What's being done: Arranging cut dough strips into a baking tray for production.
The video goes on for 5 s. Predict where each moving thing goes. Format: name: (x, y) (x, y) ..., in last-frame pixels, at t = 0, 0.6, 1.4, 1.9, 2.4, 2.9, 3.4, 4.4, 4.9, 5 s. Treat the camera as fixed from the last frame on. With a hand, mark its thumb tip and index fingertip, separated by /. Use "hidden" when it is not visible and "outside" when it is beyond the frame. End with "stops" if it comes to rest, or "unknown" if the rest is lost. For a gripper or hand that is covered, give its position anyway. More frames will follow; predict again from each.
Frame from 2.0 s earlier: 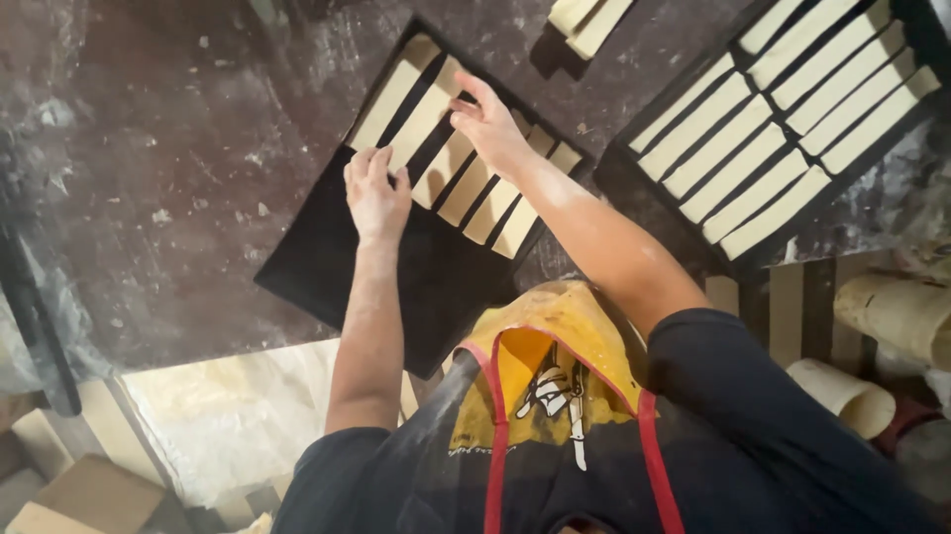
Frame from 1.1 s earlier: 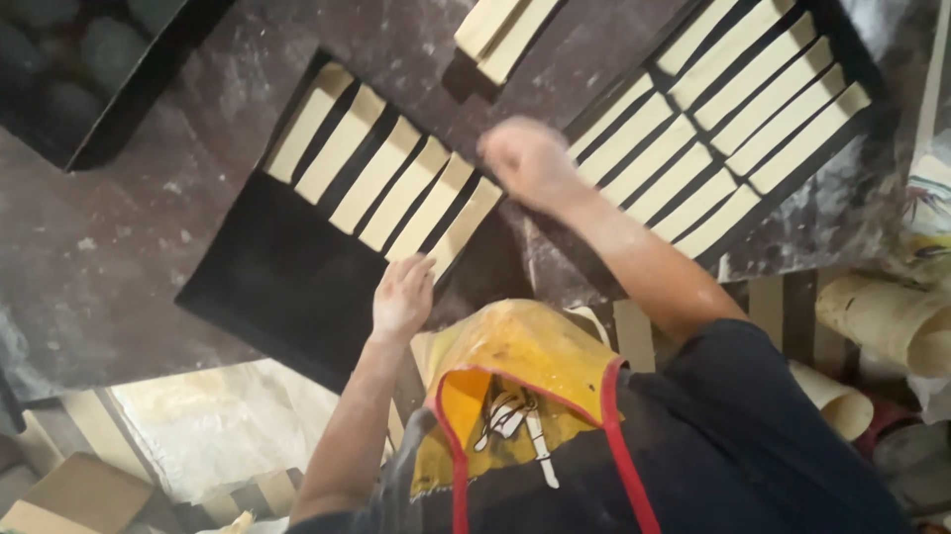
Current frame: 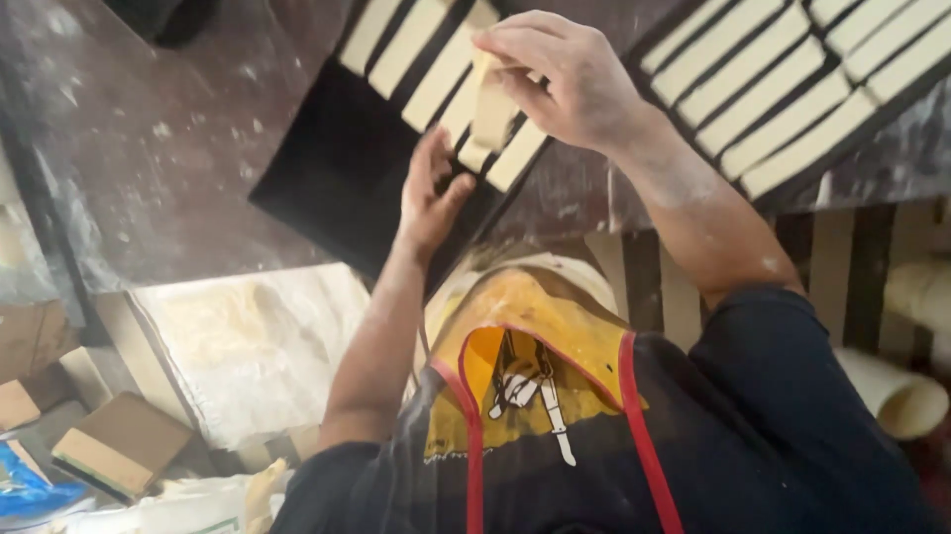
stack of dough strips: (493, 96) (469, 207) (434, 256) stops
dough strip: hidden hidden (414, 215) (410, 195) stops
dough strip: hidden hidden hidden (440, 196) (394, 215) stops
dough strip: hidden hidden hidden hidden (432, 169) (347, 206) stops
dough strip: hidden hidden hidden hidden hidden hidden (425, 194) (278, 148) stops
left hand: (472, 180)/(439, 134) (450, 239)/(444, 218) (441, 232)/(425, 188) (434, 214)/(416, 188) (417, 208)/(402, 193) (485, 243)/(478, 232) (433, 231)/(435, 211) (351, 222)/(327, 198) (394, 233)/(381, 211) (393, 232)/(380, 210)
right hand: (495, 74)/(485, 46) (473, 184)/(472, 172) (436, 192)/(435, 179) (448, 169)/(453, 158) (490, 132)/(490, 122) (523, 185)/(524, 181) (436, 165)/(429, 154) outside unknown

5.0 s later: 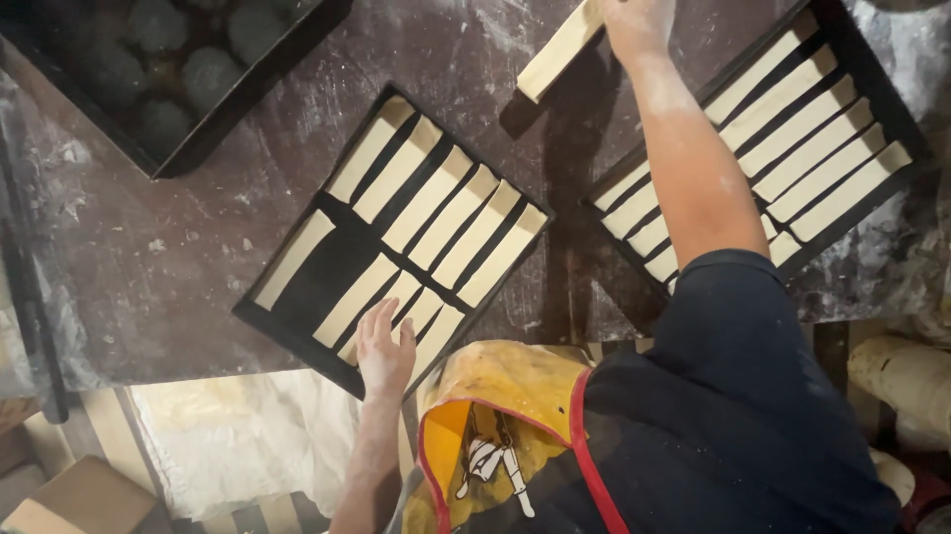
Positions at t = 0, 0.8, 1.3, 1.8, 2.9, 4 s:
black baking tray: (394, 245) (394, 245) (394, 245) (434, 246) (771, 210) (824, 175)
black baking tray: (163, 59) (163, 59) (163, 59) (163, 59) (163, 59) (319, 174)
dough strip: hidden (379, 224) (376, 243) (753, 130) stops
stack of dough strips: (562, 49) (562, 49) (562, 49) (562, 49) (562, 49) (604, 4)
left hand: (406, 321)/(395, 300) (342, 268)/(341, 251) (342, 297)/(335, 275) (375, 360)/(345, 338) (472, 296)/(462, 272) (361, 294)/(363, 291)

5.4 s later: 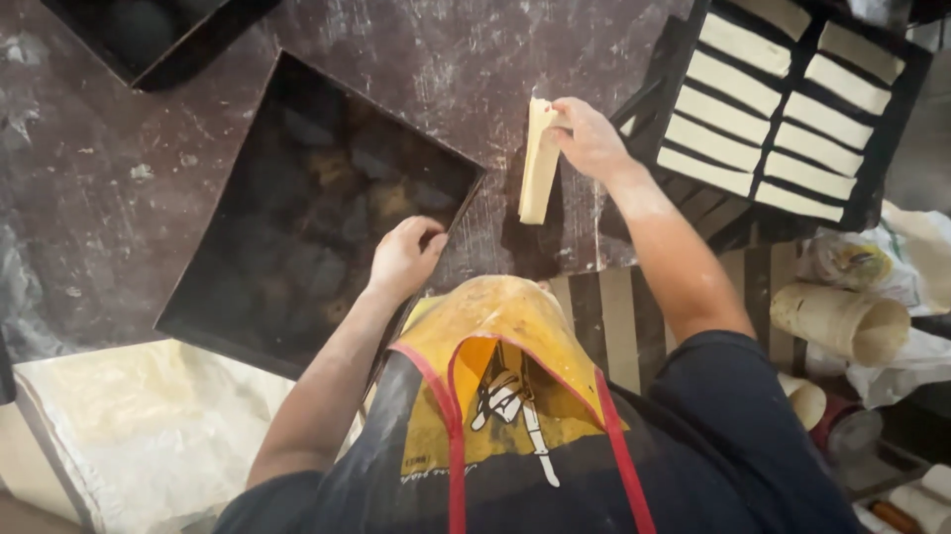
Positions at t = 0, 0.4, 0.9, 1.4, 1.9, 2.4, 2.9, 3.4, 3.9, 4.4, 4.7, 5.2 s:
stack of dough strips: (544, 141) (503, 215) (445, 210) (428, 236) stops
dough strip: hidden hidden hidden (429, 202) (420, 217) (411, 232) stops
dough strip: hidden hidden hidden hidden (414, 206) (383, 202) (362, 187) stops
dough strip: hidden hidden hidden hidden hidden hidden (371, 173) (367, 173) (342, 172) stops
dough strip: hidden hidden hidden hidden hidden hidden hidden hidden (380, 208) (319, 170) (329, 159) (307, 145)
left hand: (444, 242)/(439, 234) (482, 253)/(466, 181) (433, 243)/(422, 228) (423, 233)/(417, 219) (429, 230)/(408, 196) (384, 225)/(363, 203) (356, 202)/(354, 189) (350, 213)/(335, 194) (400, 232)/(382, 204) (313, 199)/(310, 184) (323, 196)/(308, 179) (413, 248)/(401, 223)
right hand: (551, 136)/(552, 108) (516, 206)/(499, 179) (453, 178)/(454, 161) (445, 170)/(442, 151) (423, 191)/(419, 178) (408, 160)/(406, 152) (413, 123)/(408, 109) (451, 173)/(444, 168) (388, 188)/(382, 175) (408, 151)/(403, 146) (441, 187)/(440, 186) (404, 217)/(398, 211)

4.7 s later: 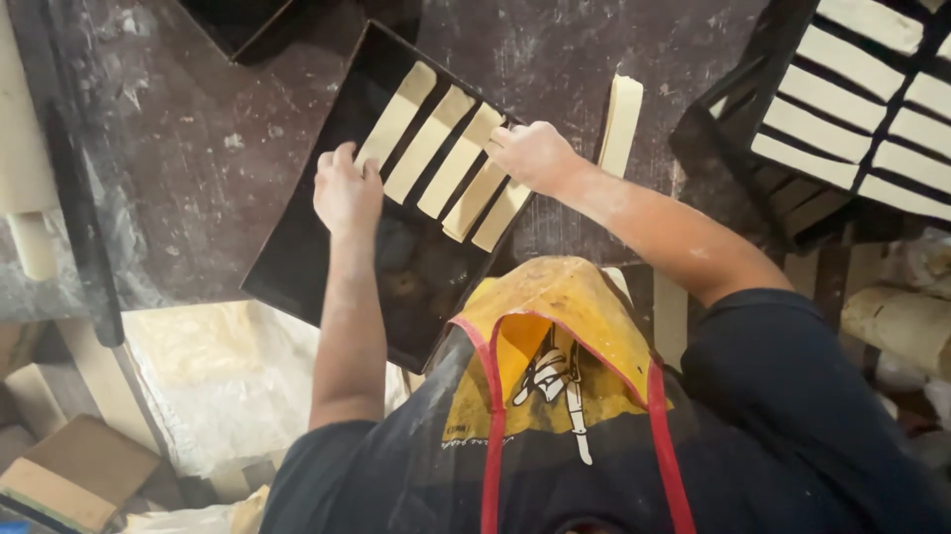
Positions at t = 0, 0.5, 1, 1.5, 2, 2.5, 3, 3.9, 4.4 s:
stack of dough strips: (620, 128) (620, 128) (620, 128) (620, 128) (620, 128) (620, 128) (620, 128) (620, 128) (589, 113)
dough strip: (474, 200) (474, 200) (474, 200) (474, 200) (454, 181) (459, 172) (470, 153) (567, 84) (567, 84)
dough strip: (395, 119) (376, 104) stops
dough strip: hidden (459, 198) (334, 114) (337, 78) stops
left hand: (381, 159)/(368, 141) (467, 217)/(457, 191) (334, 169)/(315, 158) (354, 172)/(335, 158) (452, 218)/(453, 206) (446, 216)/(448, 202) (448, 213)/(448, 198) (425, 187)/(423, 163) (423, 188)/(413, 165)
right hand: (500, 156)/(499, 155) (464, 184)/(457, 177) (396, 68)/(387, 50) (429, 120)/(416, 101) (470, 167)/(462, 159) (475, 158)/(478, 157) (491, 138)/(496, 135) (457, 158)/(456, 117) (578, 82)/(585, 48)

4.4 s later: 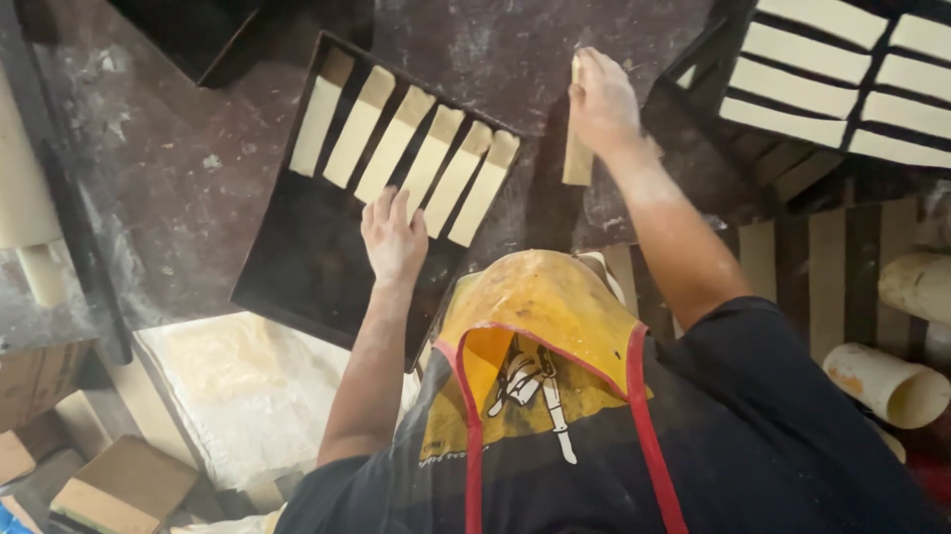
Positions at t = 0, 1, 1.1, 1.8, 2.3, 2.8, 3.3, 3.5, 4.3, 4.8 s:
stack of dough strips: (580, 126) (564, 191) (555, 202) (517, 220) stops
left hand: (425, 215)/(412, 194) (521, 228)/(498, 187) (528, 231)/(499, 179) (504, 256)/(490, 231) (488, 250)/(475, 225) (505, 252)/(495, 224) (465, 235)/(457, 223) (461, 238)/(451, 224) (507, 250)/(503, 234) (535, 257)/(525, 224)
right hand: (568, 89)/(572, 54) (555, 184)/(547, 159) (544, 189)/(536, 163) (521, 200)/(520, 188) (523, 170)/(521, 162) (530, 199)/(530, 195) (489, 140)/(486, 134) (488, 148)/(484, 132) (541, 192)/(539, 184) (536, 231)/(533, 220)

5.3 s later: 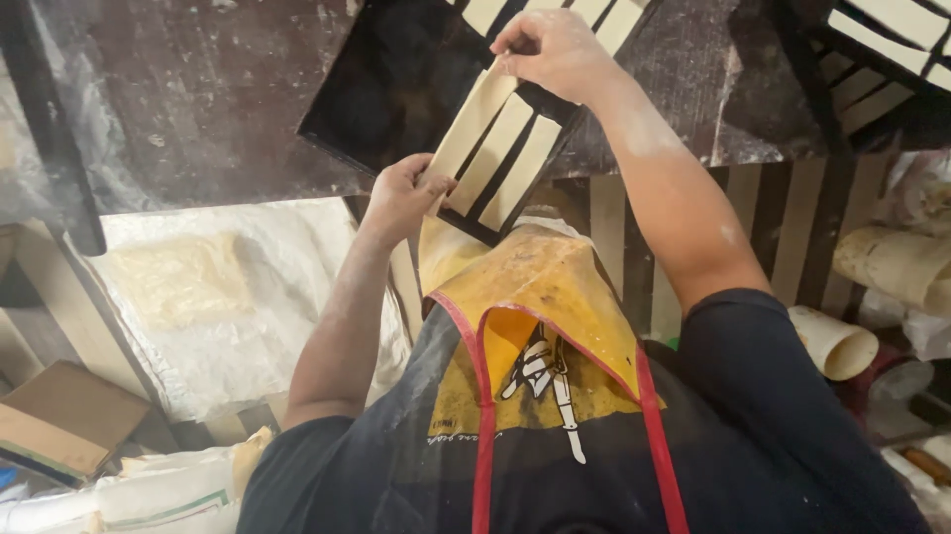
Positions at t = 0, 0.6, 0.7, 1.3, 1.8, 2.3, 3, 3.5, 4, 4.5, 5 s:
dough strip: (471, 126) (462, 79) (465, 79) (505, 87) stops
left hand: (448, 178)/(447, 162) (416, 147)/(406, 115) (412, 147)/(401, 115) (468, 115)/(455, 66) (456, 125)/(448, 72) (494, 189)/(497, 159) (550, 185)/(547, 156) (545, 200)/(545, 175) (557, 181)/(552, 157) (556, 176)/(558, 147) (546, 169)/(545, 147)
right hand: (502, 65)/(499, 50) (467, 17)/(469, 1) (479, 3)/outside (636, 234)/(641, 230) (606, 169)/(605, 160) (554, 156)/(553, 142) outside unknown

